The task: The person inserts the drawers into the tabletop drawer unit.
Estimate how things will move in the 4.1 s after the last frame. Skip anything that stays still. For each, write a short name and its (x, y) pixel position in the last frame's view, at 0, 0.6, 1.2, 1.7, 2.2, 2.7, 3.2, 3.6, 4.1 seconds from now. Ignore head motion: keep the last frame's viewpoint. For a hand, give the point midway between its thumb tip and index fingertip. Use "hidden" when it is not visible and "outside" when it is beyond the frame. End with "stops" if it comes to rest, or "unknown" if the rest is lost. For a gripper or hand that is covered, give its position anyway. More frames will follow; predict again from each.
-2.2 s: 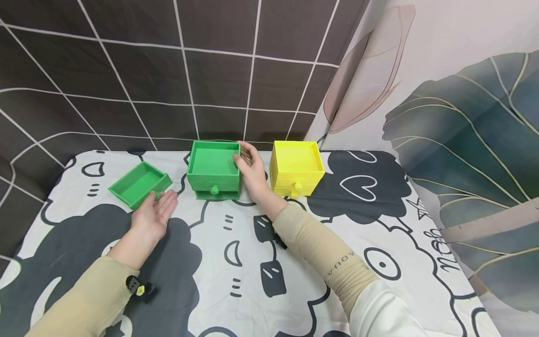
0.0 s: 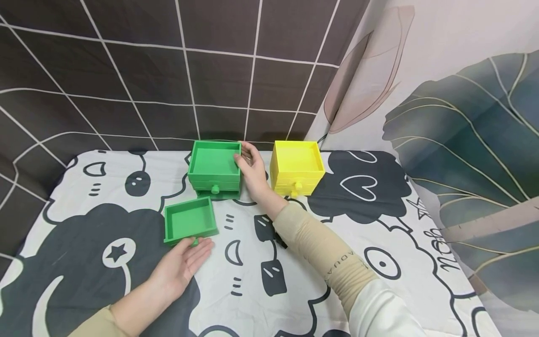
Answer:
small green drawer with knob: (190, 220) (213, 216) (216, 210) (215, 208) (214, 204) (216, 198) stops
left hand: (201, 237) (221, 237) (224, 229) (223, 225) (222, 216) (224, 204) (225, 196) (219, 199) (197, 201)

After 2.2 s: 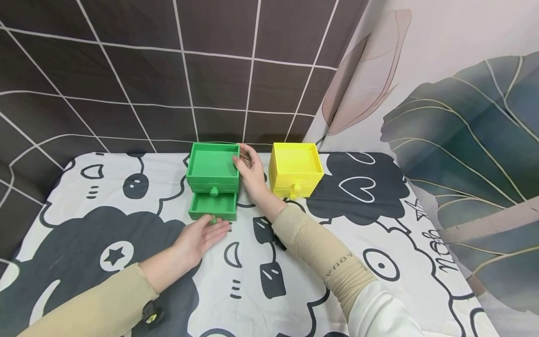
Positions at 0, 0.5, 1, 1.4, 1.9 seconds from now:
left hand: (221, 218) (223, 206) (224, 198) (217, 201) (196, 203)

